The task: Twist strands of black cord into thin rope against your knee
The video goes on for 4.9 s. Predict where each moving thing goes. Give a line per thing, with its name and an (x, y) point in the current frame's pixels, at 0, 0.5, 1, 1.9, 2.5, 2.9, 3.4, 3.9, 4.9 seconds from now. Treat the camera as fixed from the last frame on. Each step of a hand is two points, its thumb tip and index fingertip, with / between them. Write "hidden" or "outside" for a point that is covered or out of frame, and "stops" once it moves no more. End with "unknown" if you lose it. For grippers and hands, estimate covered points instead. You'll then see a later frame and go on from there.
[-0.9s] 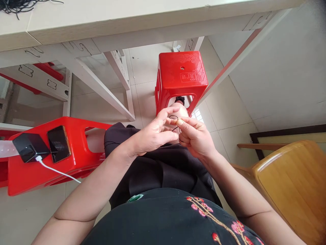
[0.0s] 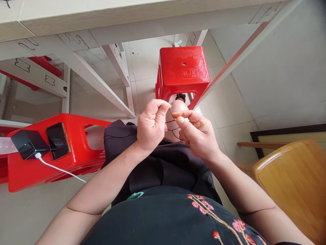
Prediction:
length of black cord strands: (173, 120) (176, 122) (174, 104) outside outside outside outside outside (266, 87)
left hand: (167, 105)/(169, 110) (178, 106)/(178, 113) (169, 107)/(168, 106) outside outside unknown
right hand: (179, 117)/(175, 118) (179, 126)/(172, 123) (184, 104)/(178, 105) outside outside outside outside outside unknown

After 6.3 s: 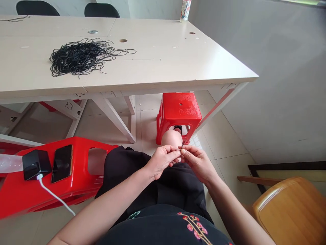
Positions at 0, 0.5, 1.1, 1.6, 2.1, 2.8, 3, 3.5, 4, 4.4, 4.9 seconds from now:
length of black cord strands: (180, 150) (181, 149) (175, 145) (187, 156) (178, 148) (172, 150) (173, 151) (180, 152) (193, 157) (179, 162) (175, 167)
left hand: (183, 151)/(181, 155) (180, 151)/(177, 152) (166, 141)/(166, 147) (179, 156)/(173, 155) (176, 151)/(174, 150) (172, 152)/(171, 150) (172, 151)/(173, 149) (171, 154)/(169, 156) (167, 153)/(166, 155) (173, 168)/(171, 172) (175, 169)/(173, 171)
right hand: (182, 151)/(179, 151) (183, 151)/(182, 155) (184, 150)/(187, 154) (204, 147)/(207, 150) (205, 145)/(208, 138) (174, 155)/(175, 155) (175, 153)/(176, 155) (193, 152)/(190, 149) unknown

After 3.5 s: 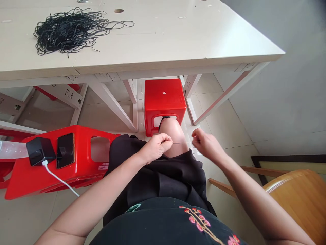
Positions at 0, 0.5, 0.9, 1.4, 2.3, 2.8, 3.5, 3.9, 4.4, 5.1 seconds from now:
length of black cord strands: (182, 142) (196, 148) (181, 153) (177, 157) (180, 152) (171, 154) (169, 155) (170, 156) (165, 144) (159, 139)
left hand: (172, 143)/(170, 146) (168, 143)/(167, 145) (175, 158)/(172, 162) (176, 159)/(174, 161) (172, 157)/(172, 158) (170, 155)/(168, 157) (168, 155)/(169, 158) (169, 155)/(169, 158) (163, 145)/(163, 146) (156, 139)/(156, 140)

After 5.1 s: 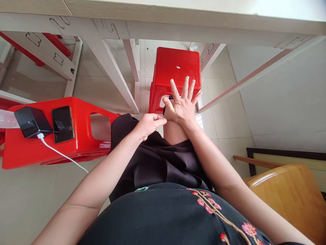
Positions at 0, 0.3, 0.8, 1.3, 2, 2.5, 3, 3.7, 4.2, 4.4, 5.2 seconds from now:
length of black cord strands: (171, 120) (171, 118) (172, 115) (173, 112) (175, 113) (174, 112) (175, 114) (176, 113) (176, 114) (180, 113) (188, 115)
left hand: (168, 120)/(166, 122) (168, 118)/(166, 119) (168, 114)/(165, 116) (167, 112)/(165, 114) (170, 115)/(168, 114) (169, 113)/(166, 115) (170, 116)/(168, 113) (173, 117)/(170, 112) (174, 118)/(172, 112) (181, 113)/(180, 113) (181, 116)/(181, 117)
right hand: (164, 98)/(171, 80) (163, 92)/(172, 74) (165, 84)/(173, 72) (168, 78)/(171, 86) (174, 79)/(173, 86) (175, 80)/(173, 87) (178, 81)/(174, 87) (178, 78)/(174, 91) (178, 79)/(176, 90) (174, 87)/(169, 84) (199, 86)/(191, 87)

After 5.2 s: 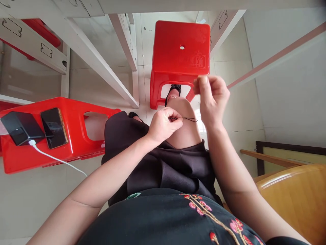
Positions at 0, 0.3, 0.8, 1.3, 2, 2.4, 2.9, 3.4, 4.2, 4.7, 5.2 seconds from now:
length of black cord strands: (188, 119) (187, 118) (187, 121) (190, 124) (191, 134) (196, 137) (193, 141) (189, 136) (188, 134) (187, 133) (204, 138)
left hand: (181, 119)/(181, 121) (182, 119)/(180, 121) (187, 123)/(182, 124) (186, 118)/(179, 122) (180, 120)/(177, 122) (175, 120)/(174, 122) (193, 135)/(193, 137) (190, 131)/(189, 130) (189, 138)/(186, 126) (179, 136)/(174, 131) (177, 137)/(172, 133)
right hand: (204, 82)/(193, 82) (187, 122)/(188, 117) (188, 121)/(186, 121) (194, 135)/(190, 137) (205, 156)/(198, 157) (230, 171)/(224, 171) (189, 150)/(182, 132) (192, 137)/(189, 139) (190, 133)/(188, 133) (196, 131)/(194, 129) (244, 117)/(249, 120)

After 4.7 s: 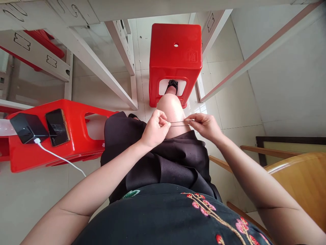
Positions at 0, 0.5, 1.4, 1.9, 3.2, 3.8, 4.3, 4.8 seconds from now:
length of black cord strands: (178, 123) (196, 129) (189, 133) (169, 127) (162, 115) (164, 112) (167, 109) (167, 110)
left hand: (170, 126)/(165, 121) (168, 127)/(163, 123) (182, 132)/(181, 130) (174, 130)/(168, 127) (159, 115)/(151, 112) (160, 112)/(152, 108) (162, 110)/(155, 106) (163, 110)/(155, 106)
right hand: (186, 121)/(185, 121) (232, 107)/(238, 110) (196, 133)/(193, 133) (171, 118)/(176, 101) (153, 91)/(164, 77) (154, 79)/(165, 67) (158, 77)/(164, 75) (160, 76)/(163, 80)

